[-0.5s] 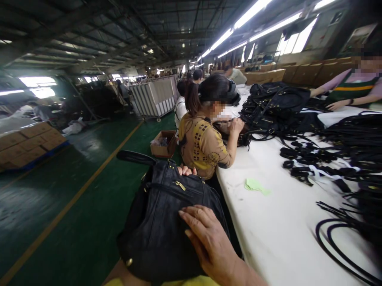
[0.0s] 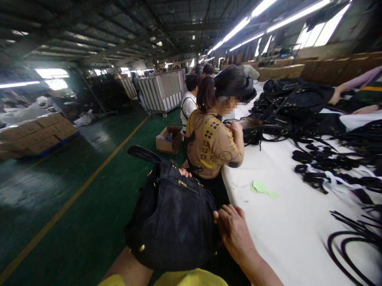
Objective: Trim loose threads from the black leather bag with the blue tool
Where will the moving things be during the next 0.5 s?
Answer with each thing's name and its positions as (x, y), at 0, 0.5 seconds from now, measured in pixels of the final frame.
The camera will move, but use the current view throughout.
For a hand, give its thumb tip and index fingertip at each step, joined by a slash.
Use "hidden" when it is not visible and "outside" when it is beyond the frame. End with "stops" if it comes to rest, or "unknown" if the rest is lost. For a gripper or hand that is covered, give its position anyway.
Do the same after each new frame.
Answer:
black leather bag with gold studs: (172, 218) (189, 210)
right hand: (214, 216)/(215, 224) (204, 230)/(200, 217)

